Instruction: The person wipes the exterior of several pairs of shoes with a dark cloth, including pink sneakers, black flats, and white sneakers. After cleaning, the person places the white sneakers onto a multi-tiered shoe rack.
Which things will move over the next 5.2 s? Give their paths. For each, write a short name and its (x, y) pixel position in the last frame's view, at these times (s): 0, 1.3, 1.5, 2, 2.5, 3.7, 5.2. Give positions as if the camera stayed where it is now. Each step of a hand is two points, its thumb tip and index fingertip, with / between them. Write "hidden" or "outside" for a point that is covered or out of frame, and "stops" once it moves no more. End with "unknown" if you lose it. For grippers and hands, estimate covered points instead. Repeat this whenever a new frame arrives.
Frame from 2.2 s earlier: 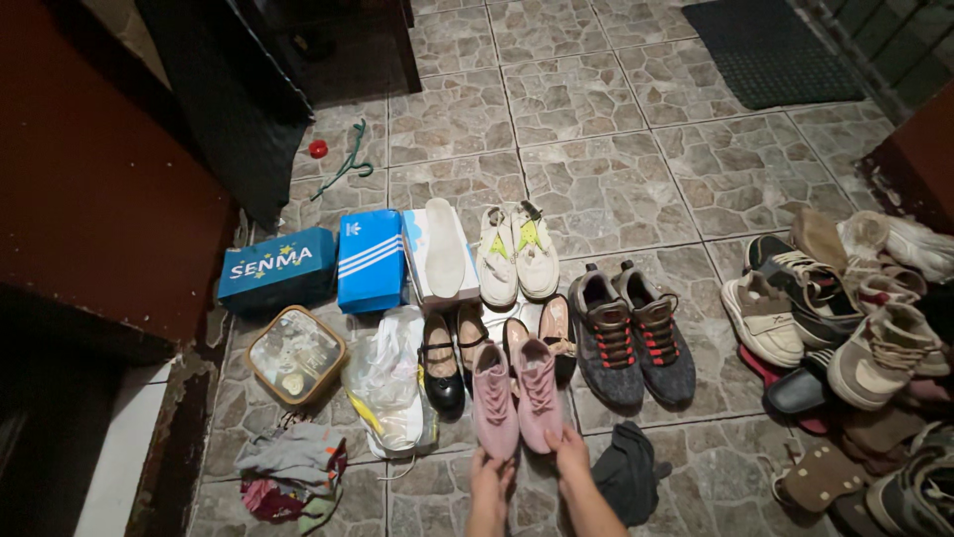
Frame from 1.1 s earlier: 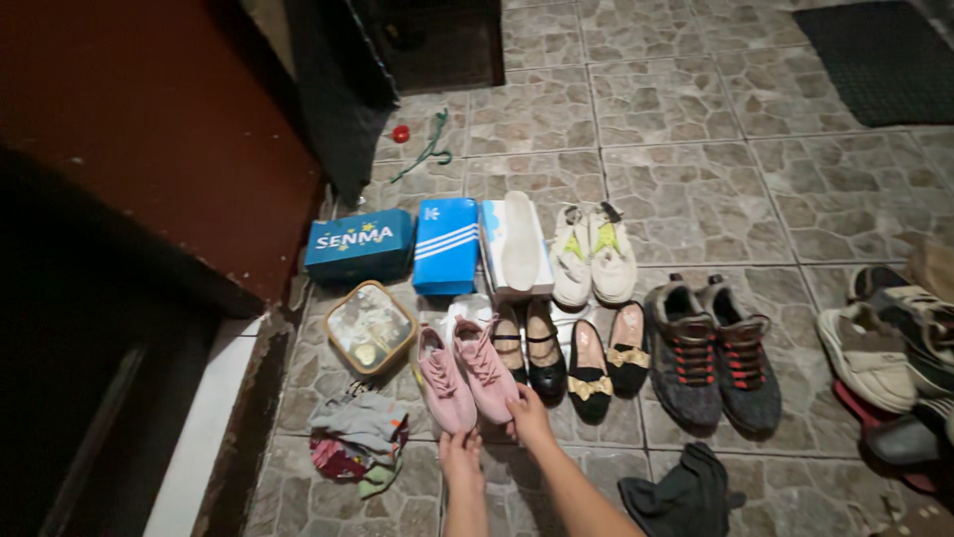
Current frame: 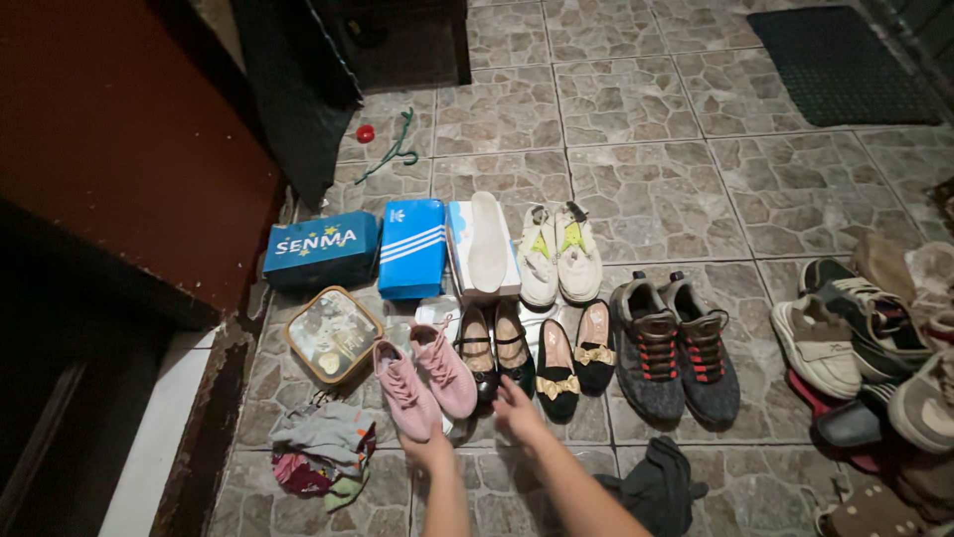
white sneaker with neon green tongue: (537, 257) (552, 250) (553, 250) (567, 256) (542, 335) (543, 391) (588, 402)
white sneaker with neon green tongue: (577, 254) (589, 245) (592, 244) (614, 250) (602, 344) (611, 495) (611, 495)
dark cloth: (656, 489) (656, 489) (656, 489) (656, 489) (656, 489) (629, 470) (623, 420)
left hand: (436, 412)/(394, 420) (553, 294)/(549, 292) (553, 290)/(551, 292) (565, 303)/(561, 293) (533, 389)/(523, 371) (524, 422)/(513, 401) (543, 437)/(557, 400)
right hand: (492, 399)/(500, 370) (585, 297)/(598, 278) (587, 290)/(599, 283) (618, 290)/(623, 274) (601, 386)/(610, 364) (641, 423)/(654, 417) (609, 390)/(622, 369)

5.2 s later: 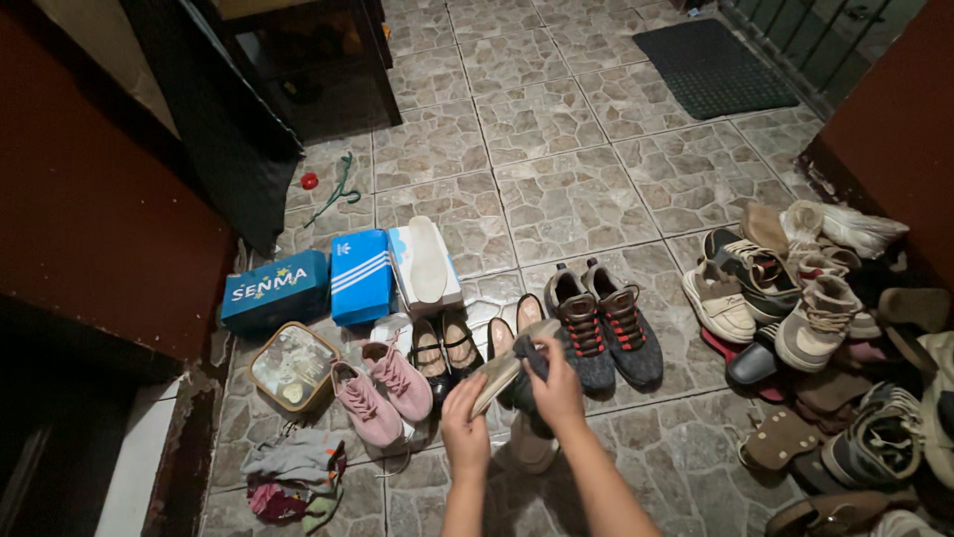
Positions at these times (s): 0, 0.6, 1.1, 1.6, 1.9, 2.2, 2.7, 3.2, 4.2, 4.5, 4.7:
white sneaker with neon green tongue: (504, 370) (512, 349) (508, 355) (513, 350) (511, 360) (507, 367) (504, 387) (502, 372) (507, 447) (515, 440) (513, 440)
dark cloth: (529, 376) (511, 432) (511, 427) (500, 430) (534, 391) (562, 381) (552, 393) (540, 432) (595, 494) (600, 496) (595, 468)
left hand: (475, 412)/(482, 376) (473, 407)/(477, 371) (473, 404)/(475, 372) (471, 404)/(472, 370) (474, 403)/(473, 375) (472, 406)/(471, 378) (499, 430)/(494, 383) (512, 411)/(498, 345) (511, 497)/(514, 405) (510, 492)/(519, 407) (512, 493)/(521, 410)
right hand: (525, 359)/(534, 339) (502, 375)/(499, 363) (510, 363)/(507, 352) (495, 370)/(493, 359) (533, 341)/(535, 332) (563, 332)/(587, 305) (539, 346)/(551, 308) (513, 356)/(517, 333) (559, 370)/(557, 358) (571, 360)/(571, 346) (571, 368)/(568, 353)

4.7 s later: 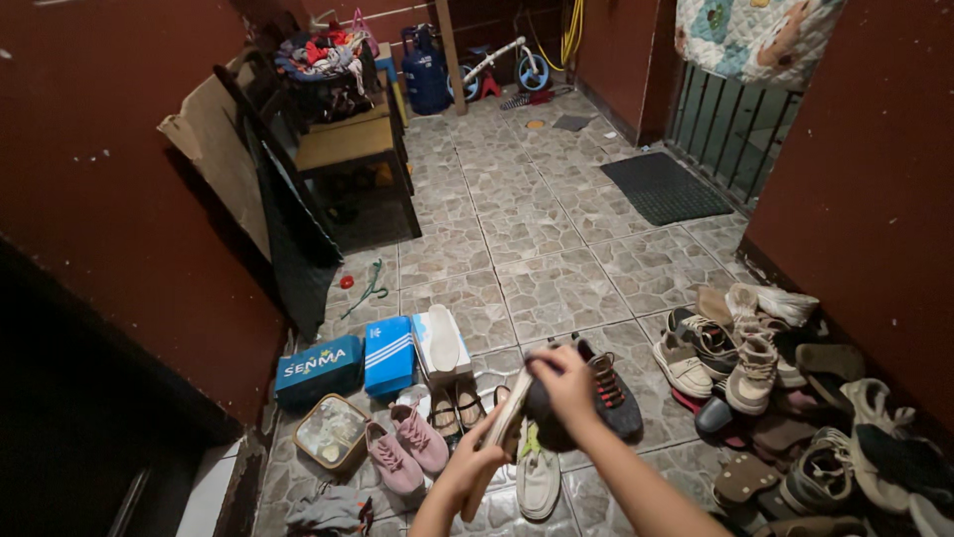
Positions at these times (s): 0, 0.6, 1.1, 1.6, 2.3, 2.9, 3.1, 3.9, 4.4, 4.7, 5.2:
white sneaker with neon green tongue: (501, 424) (502, 429) (502, 426) (509, 431) (491, 428) (493, 428) (487, 429) (490, 433) (489, 433) (486, 425) (481, 428)
dark cloth: (546, 410) (543, 426) (540, 421) (551, 420) (529, 445) (533, 456) (539, 447) (538, 459) (540, 464) (541, 468) (525, 454)
left hand: (501, 457)/(507, 406) (504, 470)/(506, 409) (499, 470)/(503, 412) (506, 477)/(499, 413) (499, 448)/(486, 393) (503, 449)/(493, 392) (496, 450)/(490, 393) (493, 453)/(498, 402) (493, 452)/(494, 401) (503, 439)/(499, 401) (493, 451)/(469, 408)
right hand: (536, 367)/(534, 358) (531, 380)/(529, 370) (528, 378)/(526, 368) (547, 358)/(541, 352) (508, 392)/(506, 383) (514, 386)/(513, 381) (520, 379)/(520, 373) (512, 400)/(513, 391) (513, 398)/(512, 393) (518, 395)/(501, 392) (509, 398)/(506, 394)

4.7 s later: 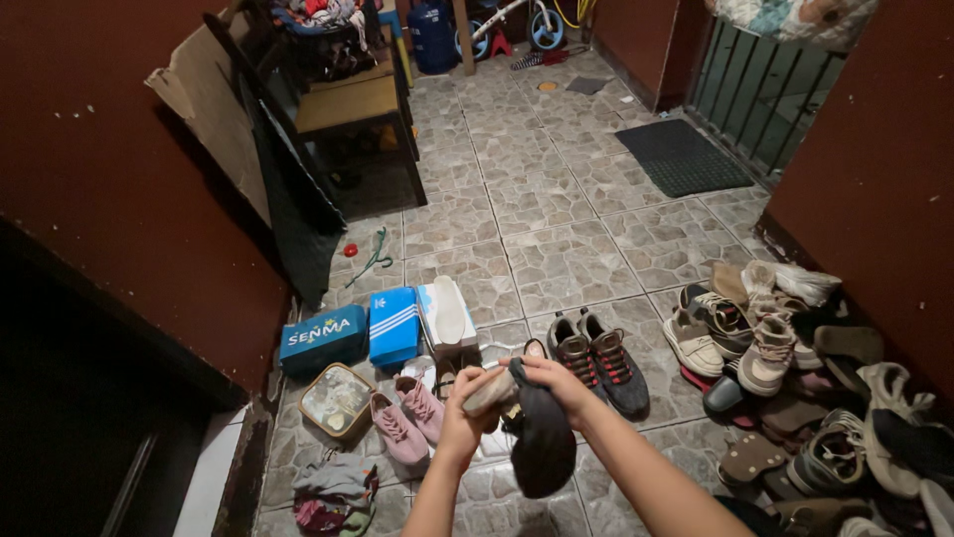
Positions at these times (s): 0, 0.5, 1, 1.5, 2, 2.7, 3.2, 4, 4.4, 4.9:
white sneaker with neon green tongue: (489, 395) (484, 398) (475, 392) (479, 392) (491, 386) (501, 383) (500, 363) (511, 381) (498, 397) (483, 398)
dark cloth: (543, 440) (527, 425) (523, 422) (524, 418) (541, 418) (556, 395) (533, 430) (559, 386) (548, 393) (510, 399)
left hand: (506, 410)/(503, 373) (495, 421)/(472, 378) (492, 400)/(486, 369) (492, 399)/(486, 369) (489, 394)/(489, 372) (483, 412)/(485, 373) (499, 416)/(477, 370) (498, 429)/(496, 384) (493, 420)/(479, 380) (499, 406)/(494, 377)
right hand: (522, 368)/(506, 363) (513, 369)/(510, 365) (500, 373)/(499, 360) (503, 375)/(500, 366) (520, 361)/(519, 354) (536, 346)/(535, 336) (511, 366)/(510, 358) (550, 330)/(553, 324) (536, 341)/(533, 328) (501, 375)/(499, 361)

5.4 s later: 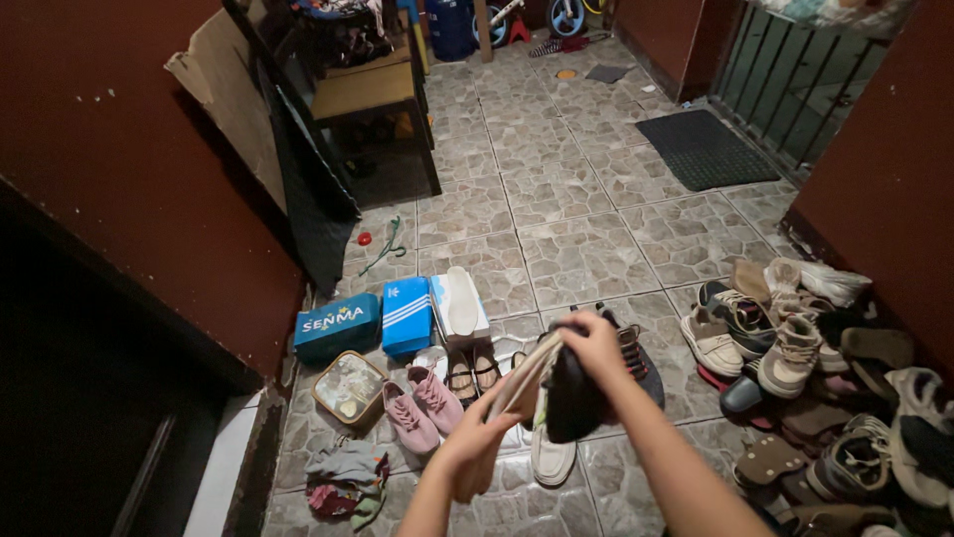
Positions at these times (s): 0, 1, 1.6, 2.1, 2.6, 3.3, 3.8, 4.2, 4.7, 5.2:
white sneaker with neon green tongue: (516, 391) (487, 402) (502, 411) (499, 417) (497, 410) (487, 405) (495, 410) (489, 401) (516, 423) (484, 315)
dark cloth: (572, 394) (572, 412) (549, 369) (558, 424) (584, 399) (552, 357) (548, 431) (581, 439) (592, 421) (530, 436)
left hand: (517, 414)/(516, 377) (457, 369)/(511, 380) (479, 375)/(521, 389) (478, 378)/(513, 381) (469, 377)/(508, 382) (456, 372)/(505, 380) (469, 372)/(508, 380) (491, 381)/(494, 382) (515, 407)/(514, 410) (478, 361)/(479, 354)
right hand: (558, 331)/(559, 322) (542, 359)/(539, 345) (534, 337)/(541, 315) (517, 385)/(509, 361) (555, 355)/(549, 329) (545, 365)/(538, 338) (528, 395)/(506, 371) (549, 390)/(541, 365) (567, 373)/(560, 354) (517, 382)/(515, 392)

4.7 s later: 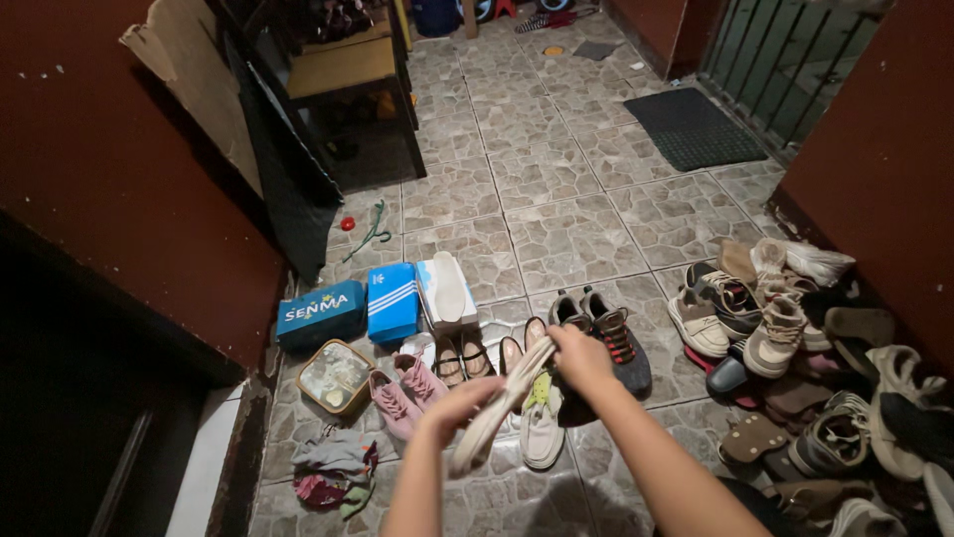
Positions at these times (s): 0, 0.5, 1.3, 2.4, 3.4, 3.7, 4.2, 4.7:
white sneaker with neon green tongue: (504, 401) (470, 295) (462, 311) (473, 371) (476, 376) (482, 366) (486, 315) (491, 318)
white sneaker with neon green tongue: (541, 419) (541, 419) (541, 419) (493, 340) (493, 341) (482, 300) (493, 240) (489, 219)
dark cloth: (578, 400) (516, 415) (538, 411) (544, 335) stops
left hand: (503, 386)/(502, 389) (465, 341)/(467, 334) (468, 357)/(464, 353) (470, 396)/(472, 391) (477, 399)/(476, 397) (478, 387)/(478, 383) (479, 354)/(477, 344) (482, 358)/(484, 351)
right hand: (555, 350)/(548, 332) (505, 361)/(503, 370) (516, 373)/(527, 370) (532, 423)/(546, 418) (530, 421)/(541, 418) (528, 382)/(533, 376) (552, 334)/(553, 325) (547, 329)/(548, 319)

